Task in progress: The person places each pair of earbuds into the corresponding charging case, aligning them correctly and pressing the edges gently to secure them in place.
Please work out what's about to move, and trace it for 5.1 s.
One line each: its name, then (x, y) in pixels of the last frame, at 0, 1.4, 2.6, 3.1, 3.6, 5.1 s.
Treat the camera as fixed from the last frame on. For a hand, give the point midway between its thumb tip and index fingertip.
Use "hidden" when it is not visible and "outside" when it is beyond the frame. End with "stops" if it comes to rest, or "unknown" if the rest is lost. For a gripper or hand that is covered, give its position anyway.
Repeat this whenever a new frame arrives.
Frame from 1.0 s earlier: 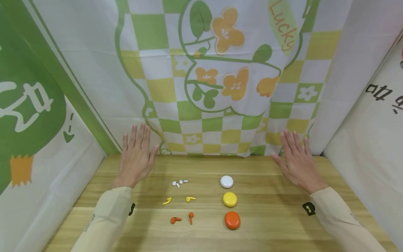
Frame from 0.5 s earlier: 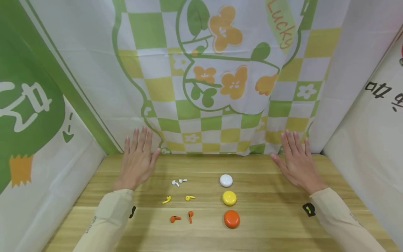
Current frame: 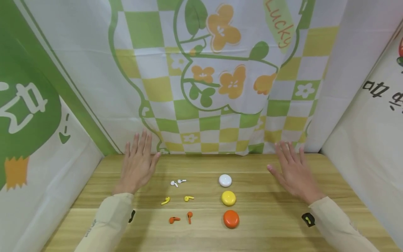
orange charging case: (231, 219) (231, 219) (230, 218) (230, 218) (229, 207) (224, 195)
left hand: (151, 144) (176, 169) (195, 178) (202, 183) (213, 196) (218, 194)
right hand: (265, 155) (227, 216) (222, 217) (222, 217) (223, 206) (221, 194)

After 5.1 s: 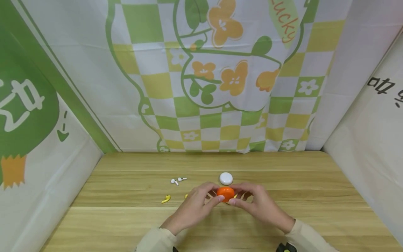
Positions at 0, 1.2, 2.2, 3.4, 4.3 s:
left hand: (219, 193) (220, 188) (182, 181) (170, 216) (171, 214)

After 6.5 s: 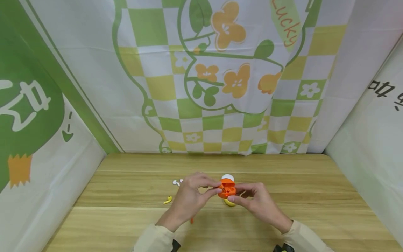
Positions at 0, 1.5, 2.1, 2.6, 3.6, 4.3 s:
orange earbud: (192, 220) (192, 220) (192, 215) (193, 209) (225, 187) hidden
left hand: (216, 187) (191, 210) (190, 215) (191, 210) (221, 186) (224, 189)

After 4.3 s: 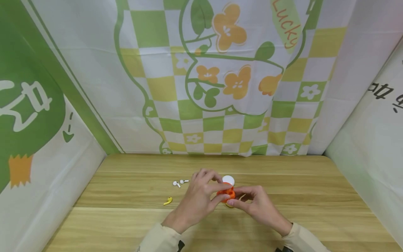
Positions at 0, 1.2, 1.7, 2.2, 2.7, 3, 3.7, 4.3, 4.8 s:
orange charging case: (228, 194) (225, 194) (226, 194) (227, 194) (228, 193) (227, 193) (231, 193) (275, 178) (280, 183)
left hand: (225, 191) (215, 185) (217, 185) (219, 187) (220, 189) (219, 191) (216, 187) (200, 183) (199, 183)
right hand: (221, 196) (220, 196) (221, 196) (222, 195) (222, 194) (221, 193) (224, 192) (267, 177) (272, 182)

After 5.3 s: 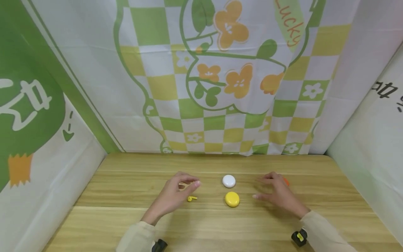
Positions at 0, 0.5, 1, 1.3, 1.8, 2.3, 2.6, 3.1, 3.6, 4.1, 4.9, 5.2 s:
yellow charging case: (232, 200) (232, 200) (231, 198) (228, 195) (225, 196) (226, 185) (225, 185) (223, 187) (222, 190) (226, 187) stops
left hand: (195, 181) (178, 177) (181, 179) (197, 182) (217, 194) (218, 184) (219, 188) (219, 186) (216, 186) (195, 177) (168, 197) (168, 197)
right hand: (248, 185) (226, 198) (224, 197) (221, 194) (219, 196) (221, 191) (223, 186) (223, 188) (221, 193) (224, 190) stops

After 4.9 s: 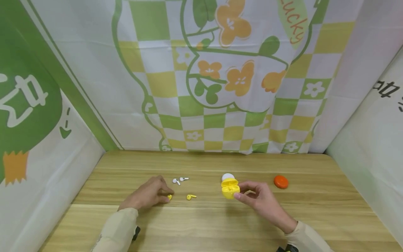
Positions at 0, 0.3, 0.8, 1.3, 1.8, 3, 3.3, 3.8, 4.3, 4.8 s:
yellow earbud: (169, 197) (170, 196) (188, 186) (220, 183) (220, 185) hidden hidden hidden hidden hidden
yellow earbud: (191, 197) (191, 197) (191, 197) (191, 197) (191, 197) (191, 197) (192, 196) (202, 183) (212, 183) (218, 184)
left hand: (167, 195) (167, 195) (185, 186) (215, 183) (216, 184) (187, 195) (186, 196) (195, 184) (206, 182) (212, 183)

